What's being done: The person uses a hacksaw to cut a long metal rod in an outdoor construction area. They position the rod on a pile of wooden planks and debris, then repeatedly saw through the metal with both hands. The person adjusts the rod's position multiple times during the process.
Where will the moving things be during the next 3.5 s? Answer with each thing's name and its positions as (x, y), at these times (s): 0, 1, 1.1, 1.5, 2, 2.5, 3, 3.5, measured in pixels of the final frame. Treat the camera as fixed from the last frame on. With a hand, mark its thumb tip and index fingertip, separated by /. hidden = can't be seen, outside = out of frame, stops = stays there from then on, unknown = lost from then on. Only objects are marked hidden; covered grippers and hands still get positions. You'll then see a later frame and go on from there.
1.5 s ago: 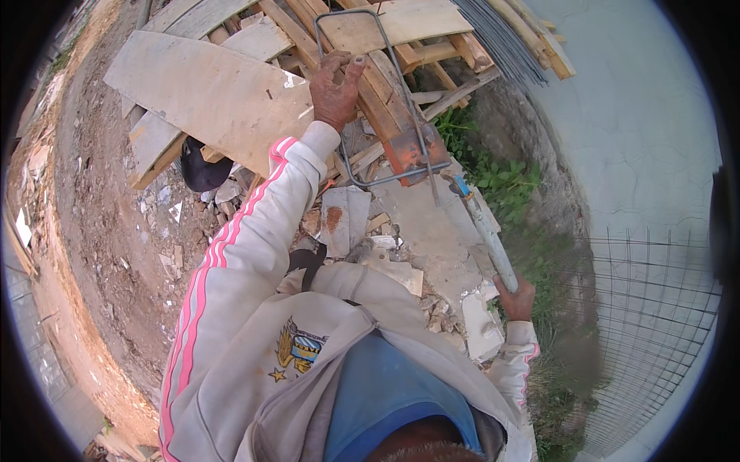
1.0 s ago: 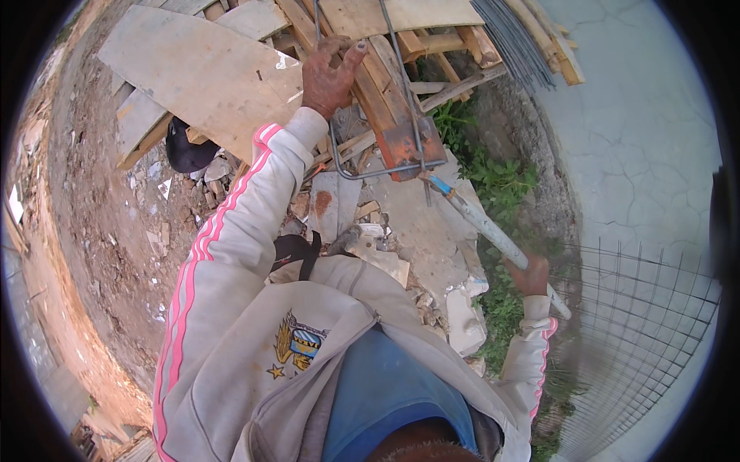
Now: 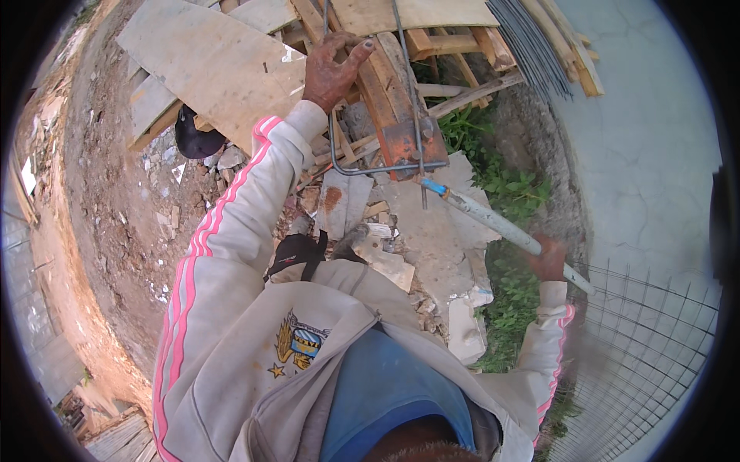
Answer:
rectangular bent rebar loop: (370, 81) (378, 81) (374, 80) (383, 74) (386, 77) (382, 75) (385, 73) (386, 70)
metal bending pipe with blue tip: (509, 231) (469, 277) (456, 284) (422, 306) (388, 301) (393, 282) (397, 295) (363, 314)
left hand: (368, 47)/(358, 43) (406, 97)/(405, 64) (407, 102)/(407, 67) (412, 113)/(418, 74) (414, 115)/(424, 80) (410, 106)/(421, 73) (413, 104)/(425, 70) (417, 108)/(428, 76)
right hand: (522, 249)/(533, 242) (464, 296)/(476, 300) (449, 303)/(460, 308) (405, 317)/(412, 327) (367, 307)/(380, 318) (335, 340)/(348, 347) (325, 384)/(331, 389) (274, 391)/(277, 399)

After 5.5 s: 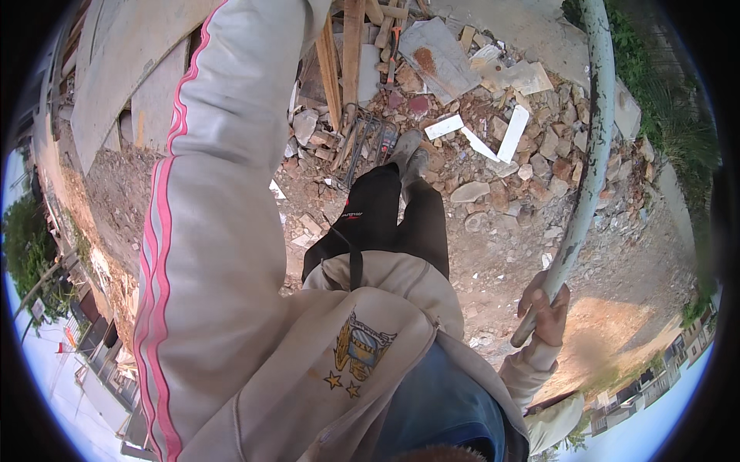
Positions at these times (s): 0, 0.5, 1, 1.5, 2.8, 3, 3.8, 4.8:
metal bending pipe with blue tip: (599, 139) (615, 291) hidden hidden hidden hidden (652, 165) (584, 97)
bunch of rebar stirrups: (368, 148) (368, 148) (367, 151) (369, 150) (357, 152) (334, 153) (304, 123) hidden
right hand: (539, 289)/(534, 289) (525, 306)/(531, 304) (556, 324)/(552, 326) (575, 324)/(567, 333) (586, 291)/(582, 294) (535, 257)/(545, 269) (538, 269)/(549, 279) (542, 271)/(544, 266)

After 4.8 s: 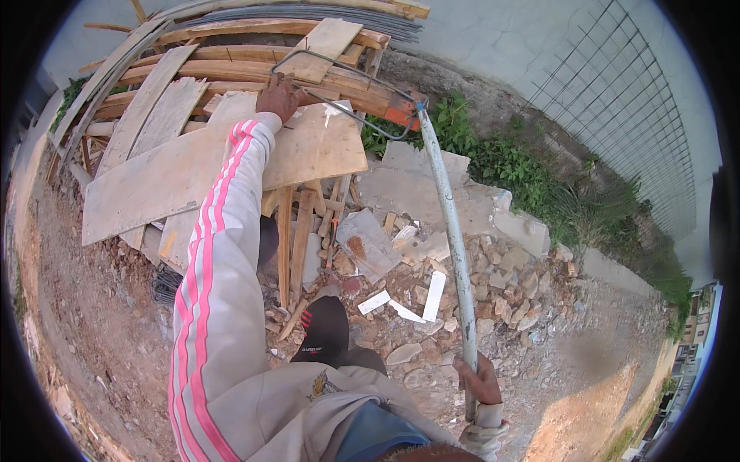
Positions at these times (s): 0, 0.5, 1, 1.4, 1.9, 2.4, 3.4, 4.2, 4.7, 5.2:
rectangular bent rebar loop: (345, 92) (348, 96) (347, 95) (345, 94) (348, 93) (351, 91) (349, 99) (378, 28) (396, 65) (356, 169)
metal bending pipe with blue tip: (456, 243) (473, 238) (477, 235) (481, 237) (468, 241) (417, 251) (432, 213) (484, 143) (490, 138) (466, 120)
left hand: (302, 90)/(288, 74) (303, 91)/(287, 76) (303, 91)/(287, 74) (305, 90)/(289, 76) (309, 94)/(294, 75) (316, 92)/(299, 73) (278, 74)/(274, 72) outside (306, 2)/(324, 14) (263, 199)/(274, 193)
right hand: (458, 364)/(460, 362) (474, 364)/(484, 364) (485, 362)/(494, 360) (489, 363)/(498, 363) (459, 359)/(471, 362) (367, 376)/(377, 383) (412, 255)/(418, 261) (473, 176)/(479, 183) (484, 172)/(489, 177) (463, 139)/(465, 147)

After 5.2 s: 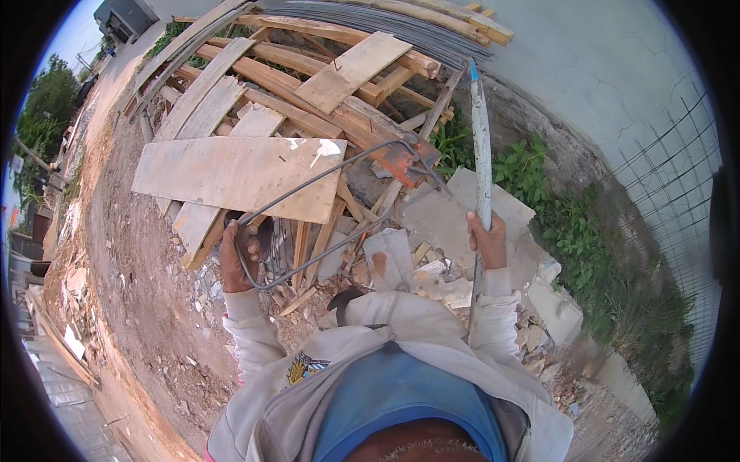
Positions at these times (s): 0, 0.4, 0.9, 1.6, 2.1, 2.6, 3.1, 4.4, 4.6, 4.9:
rectangular bent rebar loop: (330, 214) (346, 218) (349, 209) (342, 203) (339, 201) (348, 205) stops
metal bending pipe with blue tip: (483, 191) (459, 173) (454, 155) (444, 155) (443, 156) (466, 176) (452, 214) (504, 246) (490, 242) (507, 247)
left hand: (230, 222)/(247, 217) (256, 242)/(270, 243) (263, 244)/(276, 247) (253, 228)/(258, 232) (255, 225)/(258, 231) (263, 224)/(264, 233) (269, 220)/(268, 228) (262, 217)/(262, 225) stops
right hand: (468, 213)/(472, 221) (446, 188)/(448, 191) (439, 167)/(446, 172) (430, 170)/(437, 174) (430, 171)/(438, 175) (469, 202)/(475, 212) (461, 239)/(472, 247) (514, 263)/(526, 262) (496, 258)/(506, 257) (515, 267)/(525, 266)

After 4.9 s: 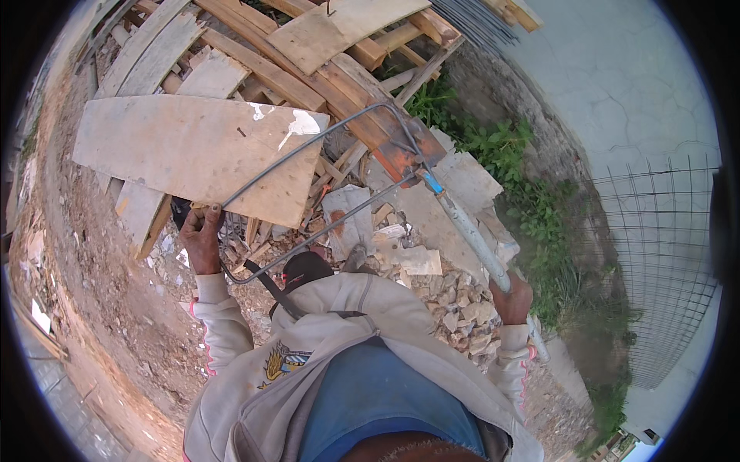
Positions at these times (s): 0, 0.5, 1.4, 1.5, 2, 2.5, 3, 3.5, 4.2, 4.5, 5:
metal bending pipe with blue tip: (488, 256) (508, 245) (521, 193) (522, 190) (523, 187) (523, 192) (518, 194) (493, 243) (455, 289) (462, 292) (465, 262)
left hand: (216, 205)/(216, 213) (215, 203)/(215, 211) (211, 208)/(211, 215) (210, 208)/(210, 215) (211, 209)/(211, 217) (212, 209)/(212, 218) (213, 201)/(213, 209) (214, 200)/(214, 214) (227, 191)/(223, 192) (232, 192)/(231, 192) (232, 185)/(229, 185)
right hand: (492, 279)/(503, 280) (511, 266)/(519, 263) (544, 199)/(547, 189) (544, 193)/(547, 183) (543, 190)/(547, 180) (544, 189)/(550, 185) (537, 197)/(543, 191) (496, 254)/(504, 255) (444, 298)/(457, 301) (447, 296)/(465, 295) (441, 338)/(451, 337)

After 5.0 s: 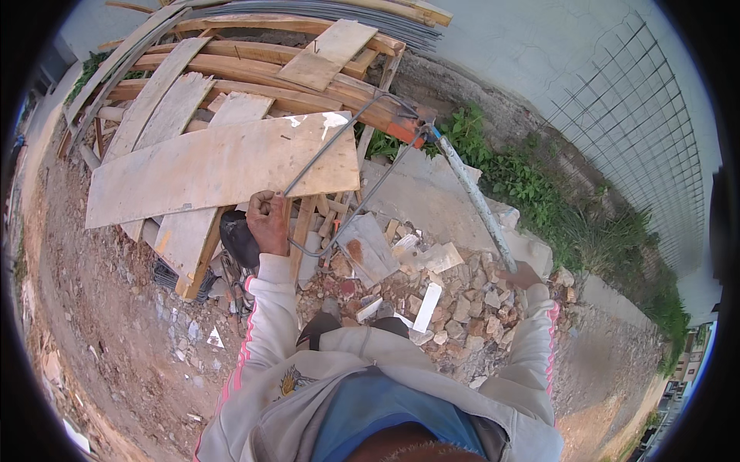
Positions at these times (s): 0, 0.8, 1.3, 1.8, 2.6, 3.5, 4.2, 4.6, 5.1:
rectangular bent rebar loop: (349, 173) (347, 172) (344, 175) (342, 177) (353, 175) (337, 294) (232, 300) hidden hidden
metal bending pipe with blue tip: (481, 203) (508, 237) (487, 264) (430, 317) (448, 242) (460, 220) (408, 276) hidden hidden
left hand: (277, 193)/(274, 196) (276, 189)/(273, 191) (291, 189)/(288, 185) (297, 184)/(296, 181) (293, 194)/(296, 196) (310, 292)/(311, 297) (227, 319)/(222, 326) (301, 322)/(298, 322) (362, 256)/(358, 256)
right hand: (497, 273)/(504, 273) (549, 356)/(557, 353) (488, 395)/(498, 397) (403, 420)/(424, 429) (446, 308)/(451, 304) (459, 273)/(463, 274) (481, 296)/(488, 297) (499, 291)/(505, 292) (511, 281)/(515, 283)

